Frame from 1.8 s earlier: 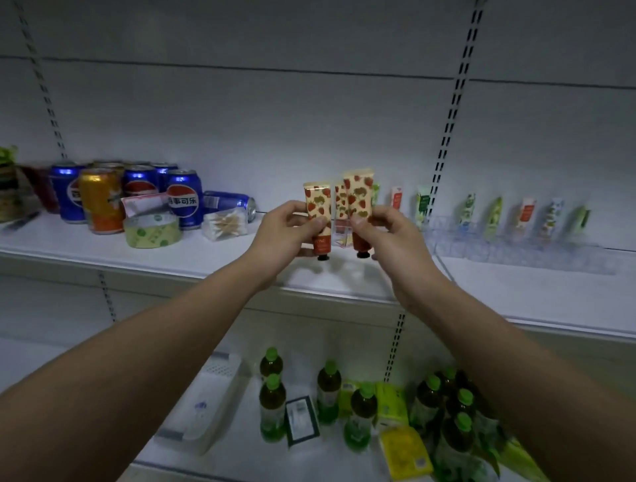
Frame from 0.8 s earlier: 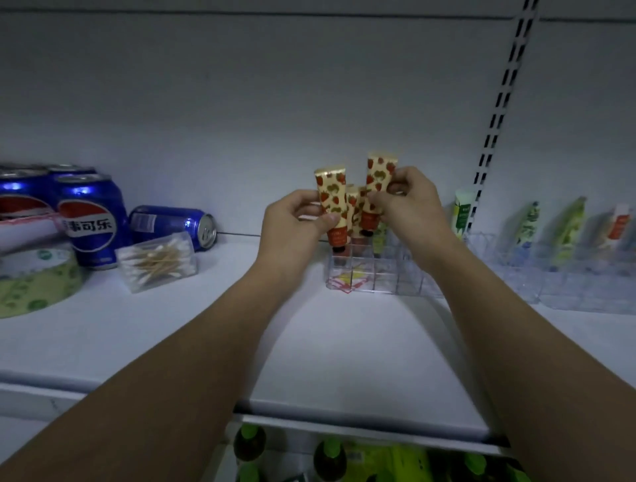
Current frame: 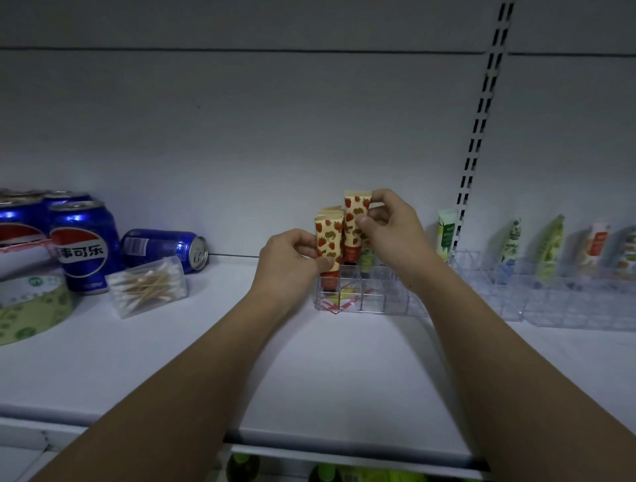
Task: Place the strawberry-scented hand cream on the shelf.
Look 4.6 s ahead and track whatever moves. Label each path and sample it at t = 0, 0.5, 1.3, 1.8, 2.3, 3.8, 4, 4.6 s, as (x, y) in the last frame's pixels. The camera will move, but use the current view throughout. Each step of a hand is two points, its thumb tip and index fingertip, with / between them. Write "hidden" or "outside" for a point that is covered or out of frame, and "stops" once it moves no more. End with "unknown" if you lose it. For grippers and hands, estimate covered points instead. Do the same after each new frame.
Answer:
strawberry hand cream tube: (355, 227) (350, 245) (354, 253) stops
left hand: (331, 258)/(324, 246) (334, 256)/(324, 238) (270, 320)/(256, 289) outside outside outside outside outside/(257, 442)
right hand: (361, 212)/(361, 199) (353, 227)/(354, 220) (414, 280)/(399, 277) outside outside outside outside outside

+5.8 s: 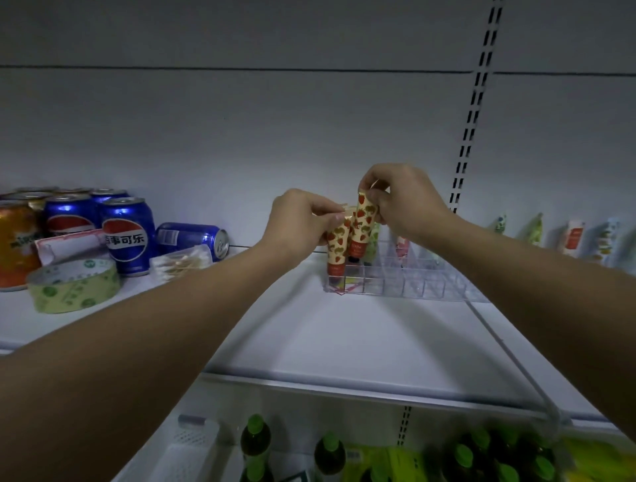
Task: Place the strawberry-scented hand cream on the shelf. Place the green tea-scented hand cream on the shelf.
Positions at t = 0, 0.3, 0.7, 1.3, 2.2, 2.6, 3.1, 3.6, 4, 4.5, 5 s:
strawberry hand cream tube: (363, 225) (358, 231) (354, 248) stops
left hand: (339, 214)/(342, 209) (334, 217)/(335, 211) (335, 224)/(331, 215) (356, 202)/(324, 191) outside outside outside outside outside outside outside
right hand: (370, 188)/(359, 188) (365, 193)/(352, 195) (356, 213)/(347, 207) (371, 180)/(364, 189) outside outside outside outside outside outside outside

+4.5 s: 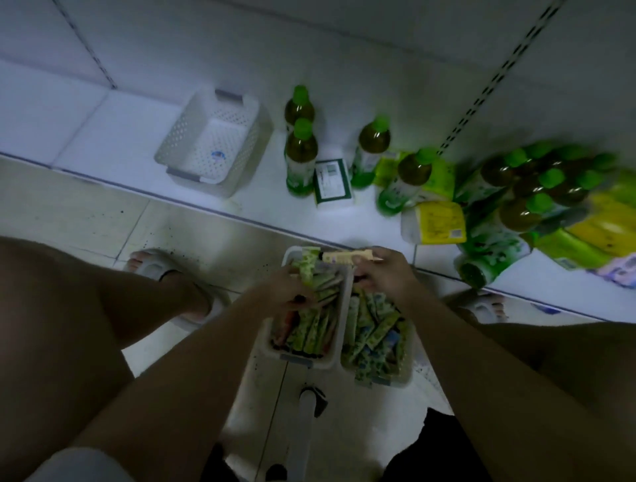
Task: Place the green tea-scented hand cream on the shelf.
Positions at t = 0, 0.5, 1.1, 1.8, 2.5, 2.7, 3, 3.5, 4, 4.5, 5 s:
strawberry hand cream tube: (348, 256) (405, 170) hidden hidden outside outside stops
green tea hand cream tube: (307, 273) (341, 108) hidden hidden hidden hidden hidden outside outside outside outside
left hand: (315, 297)/(320, 281) (364, 128)/(360, 119) unknown
right hand: (356, 259)/(356, 262) (420, 120)/(405, 135) unknown

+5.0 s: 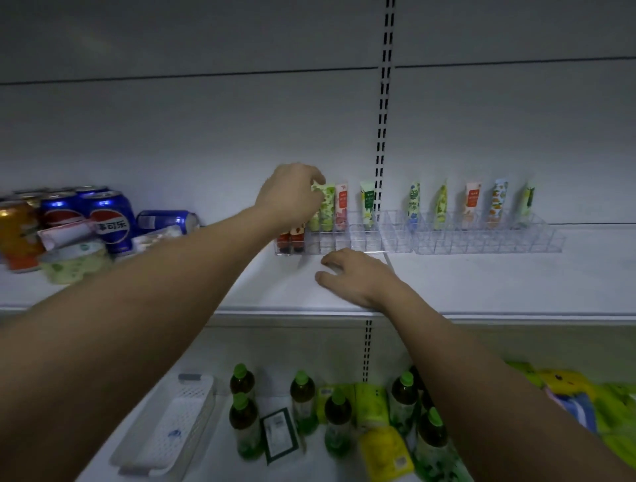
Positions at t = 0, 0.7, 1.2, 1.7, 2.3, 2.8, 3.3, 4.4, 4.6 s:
green tea hand cream tube: hidden hidden hidden hidden outside outside (215, 361) (300, 190) (306, 183)
green tea hand cream tube: hidden hidden hidden hidden outside outside (293, 406) (340, 214) (336, 199)
left hand: (319, 185)/(323, 174) (215, 436)/(226, 431) outside outside outside (246, 476)/(250, 481) (219, 342)/(225, 328) (301, 157)/(301, 157) (303, 154)/(304, 154)
right hand: (316, 271)/(322, 259) (279, 440)/(282, 459) outside outside outside outside (274, 350)/(269, 373) (350, 183)/(341, 187) (346, 172)/(338, 176)

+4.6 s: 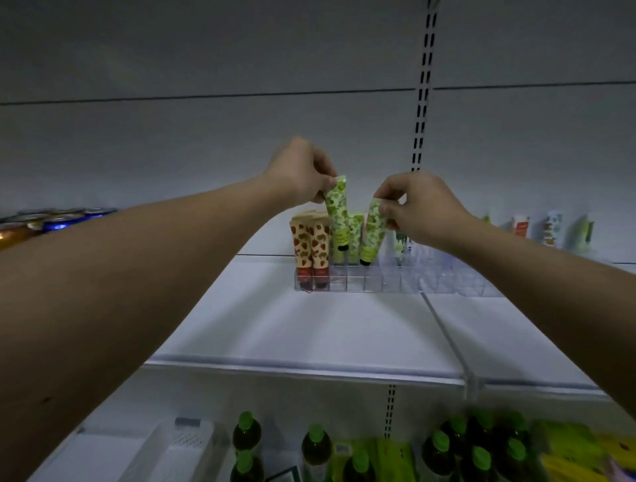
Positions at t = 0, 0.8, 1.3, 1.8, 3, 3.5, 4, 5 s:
green tea hand cream tube: (339, 213) (339, 225) (338, 240) stops
green tea hand cream tube: (374, 232) (360, 225) (355, 233) (353, 241) stops
left hand: (334, 180)/(335, 179) (332, 185)/(338, 185) (338, 206)/(335, 202) (340, 195)/(338, 189) outside outside outside outside
right hand: (384, 200)/(374, 205) (363, 197)/(357, 194) (357, 205)/(350, 202) (362, 202)/(357, 198) outside outside outside outside

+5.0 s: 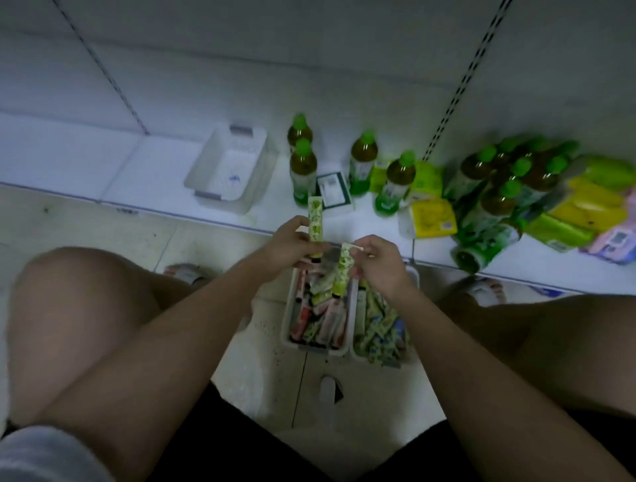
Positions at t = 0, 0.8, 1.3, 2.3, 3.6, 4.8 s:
green tea hand cream tube: (315, 225) outside outside outside outside outside
green tea hand cream tube: (344, 270) outside outside outside outside outside
left hand: (329, 248)/(318, 232) outside unknown
right hand: (355, 250)/(355, 251) outside unknown

